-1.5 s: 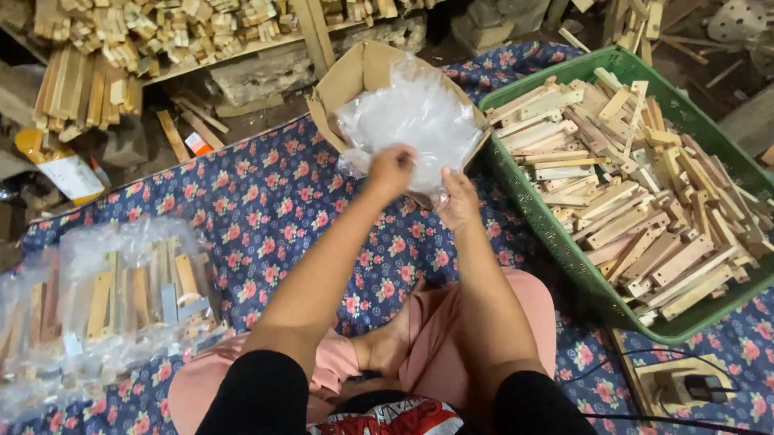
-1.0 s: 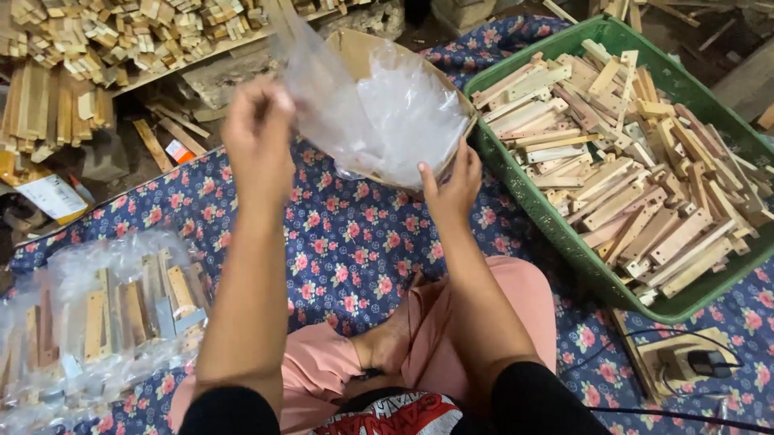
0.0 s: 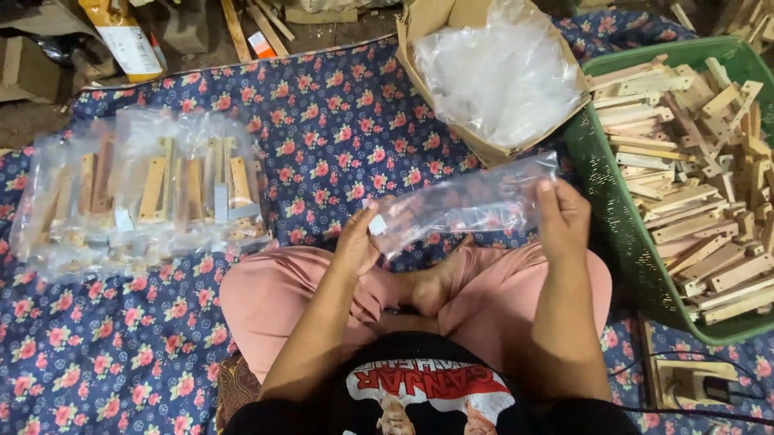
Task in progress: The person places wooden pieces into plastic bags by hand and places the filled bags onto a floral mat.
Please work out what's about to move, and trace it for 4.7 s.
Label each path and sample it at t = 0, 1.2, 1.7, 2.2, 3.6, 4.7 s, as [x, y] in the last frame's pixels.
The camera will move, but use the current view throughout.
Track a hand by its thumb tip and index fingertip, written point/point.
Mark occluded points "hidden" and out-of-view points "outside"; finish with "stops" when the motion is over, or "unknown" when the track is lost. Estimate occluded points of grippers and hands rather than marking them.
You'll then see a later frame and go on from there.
clear plastic bag: [466, 203] [450, 224] [438, 206] [414, 196] [440, 200] [457, 197]
left hand: [369, 202]/[388, 197] [381, 228]/[406, 235] [364, 222]/[367, 231] [378, 206]/[367, 204] [439, 204]/[438, 193] [448, 192]/[450, 184]
right hand: [539, 184]/[525, 195] [527, 190]/[529, 185] [533, 196]/[531, 196] [460, 207]/[459, 207] [492, 182]/[500, 174] [768, 231]/outside

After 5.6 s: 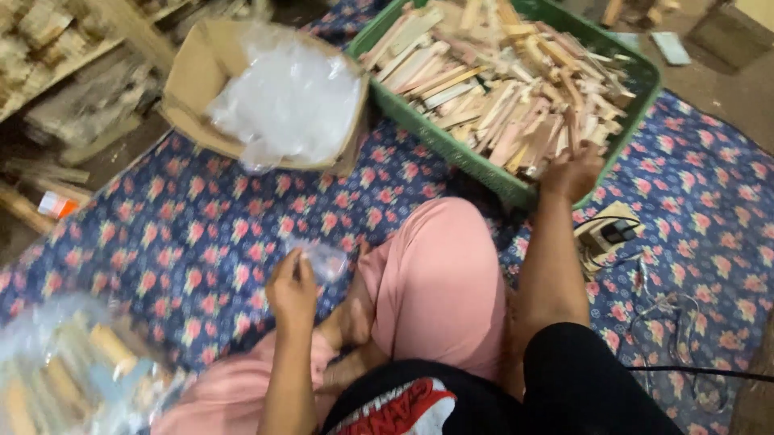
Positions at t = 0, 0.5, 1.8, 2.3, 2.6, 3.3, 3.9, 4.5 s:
clear plastic bag: [318, 260] [294, 308] [246, 390] [219, 412] [236, 406] [245, 384] [196, 425] outside
pair of drilled wooden slats: [571, 137] [356, 306] hidden [233, 434] outside [240, 431] outside outside
left hand: [305, 255]/[303, 248] [308, 267]/[304, 257] [250, 286]/[254, 265] [309, 357]/[306, 334] [248, 363]/[258, 347] [298, 359]/[290, 343] [272, 399]/[254, 381] outside
right hand: [567, 150]/[586, 143] [408, 280]/[397, 275] [305, 314]/[297, 309] [171, 274]/[176, 263] [231, 248]/[241, 246] [261, 269]/[217, 259] [241, 290]/[225, 228] outside

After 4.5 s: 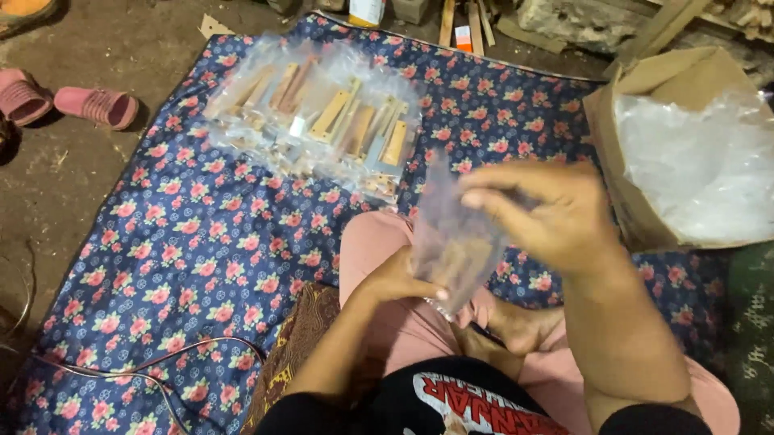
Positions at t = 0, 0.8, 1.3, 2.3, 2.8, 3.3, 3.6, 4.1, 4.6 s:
clear plastic bag: [453, 236] [307, 68] [316, 71] [323, 73] stops
pair of drilled wooden slats: [456, 263] [306, 74] [317, 75] stops
clear plastic bag: hidden hidden hidden outside [562, 286] [576, 273] [570, 288] [590, 279] [588, 275]
left hand: [440, 296]/[444, 263] [296, 99]/[296, 103] [327, 116]/[306, 97] [518, 267]/[517, 239] [524, 278]/[528, 277] [533, 271]/[533, 266] [567, 266]/[579, 253] [577, 267]/[581, 251] [566, 273]/[565, 271]
right hand: [468, 200]/[463, 186] [417, 114]/[431, 82] [485, 262]/[490, 240] outside [538, 292]/[546, 294] [613, 276]/[621, 277] [606, 281]/[611, 277] outside outside

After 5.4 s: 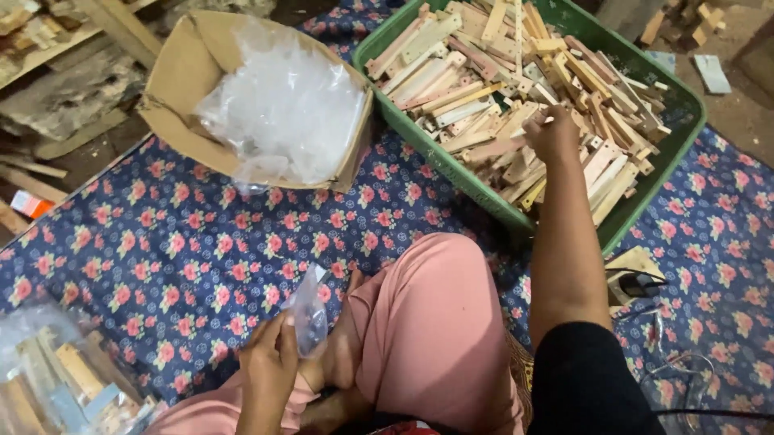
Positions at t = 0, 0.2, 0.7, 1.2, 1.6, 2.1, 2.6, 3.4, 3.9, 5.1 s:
clear plastic bag: [308, 314] [295, 309] [283, 354] [284, 378] [290, 382] [258, 427] [254, 411] [175, 423] [201, 408] [224, 401]
pair of drilled wooden slats: [505, 145] [524, 144] [349, 324] [329, 337] [275, 390] outside [263, 434] [197, 428] [207, 412] [224, 415]
left hand: [288, 324]/[286, 312] [264, 322]/[261, 308] [269, 362]/[271, 348] [262, 377]/[265, 358] [266, 376]/[270, 358] [225, 404]/[236, 387] [311, 411]/[303, 382] [234, 402]/[215, 380] [244, 396]/[242, 377] [184, 413]/[194, 396]
right hand: [530, 124]/[542, 119] [566, 131]/[582, 128] [373, 275]/[380, 265] [339, 285]/[352, 268] [266, 355]/[273, 345] outside/[263, 425] outside [272, 404]/[273, 403] [270, 386]/[268, 383] [292, 380]/[289, 368]

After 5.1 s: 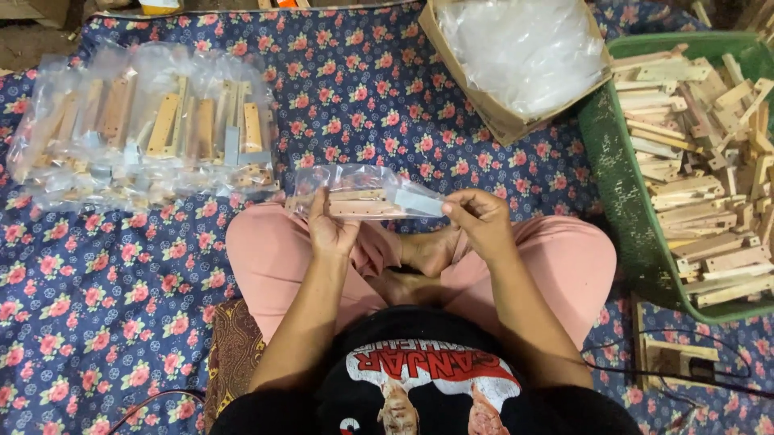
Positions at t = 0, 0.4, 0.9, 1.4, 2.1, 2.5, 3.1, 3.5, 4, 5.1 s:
clear plastic bag: [366, 195] [358, 183] [365, 187] [381, 196] [364, 201] [398, 204] [408, 220] [406, 228] [450, 174] [402, 198]
pair of drilled wooden slats: [359, 204] [338, 195] [345, 198] [361, 205] [360, 206] [386, 195] [406, 192] [422, 190] [449, 186] [393, 195]
left hand: [318, 188]/[330, 184] [306, 180]/[321, 174] [314, 185]/[330, 183] [336, 191]/[350, 192] [333, 186]/[347, 180] [390, 201]/[390, 202] [418, 202]/[417, 157] [410, 206]/[418, 170] [396, 222]/[417, 215] [342, 187]/[343, 190]
right hand: [444, 207]/[447, 198] [447, 202]/[451, 195] [444, 197]/[447, 193] [453, 189]/[457, 189] [455, 198]/[455, 195] [425, 206]/[430, 168] [427, 194]/[426, 186] [433, 211]/[430, 201] [473, 136]/[478, 136] [467, 179]/[467, 167]

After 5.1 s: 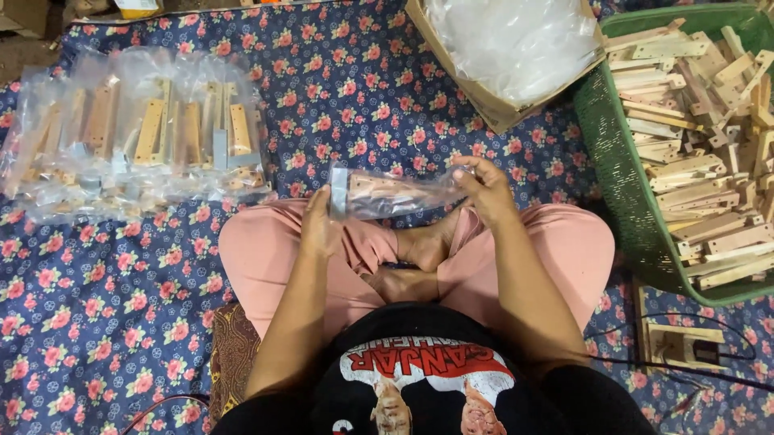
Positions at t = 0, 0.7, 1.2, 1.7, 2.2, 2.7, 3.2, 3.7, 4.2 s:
clear plastic bag: [394, 193] [385, 170] [373, 177] [390, 207] [388, 211] [377, 211] [391, 194] [405, 187] [395, 188]
pair of drilled wooden slats: [385, 191] [385, 174] [393, 185] [405, 204] [397, 221] [392, 211] [387, 200] [394, 191] [385, 206]
left hand: [333, 185]/[334, 188] [320, 166]/[323, 164] [288, 161]/[302, 164] [361, 193]/[373, 194] [343, 202]/[341, 193] [354, 205]/[367, 194] [331, 199]/[362, 189] [356, 221]/[349, 204] [304, 209]/[320, 207]
right hand: [459, 170]/[459, 158] [468, 165]/[466, 157] [463, 172]/[459, 165] [410, 177]/[396, 165] [418, 203]/[390, 185] [401, 191]/[372, 183] [436, 159]/[427, 143] [493, 143]/[494, 110] [457, 133]/[455, 75]

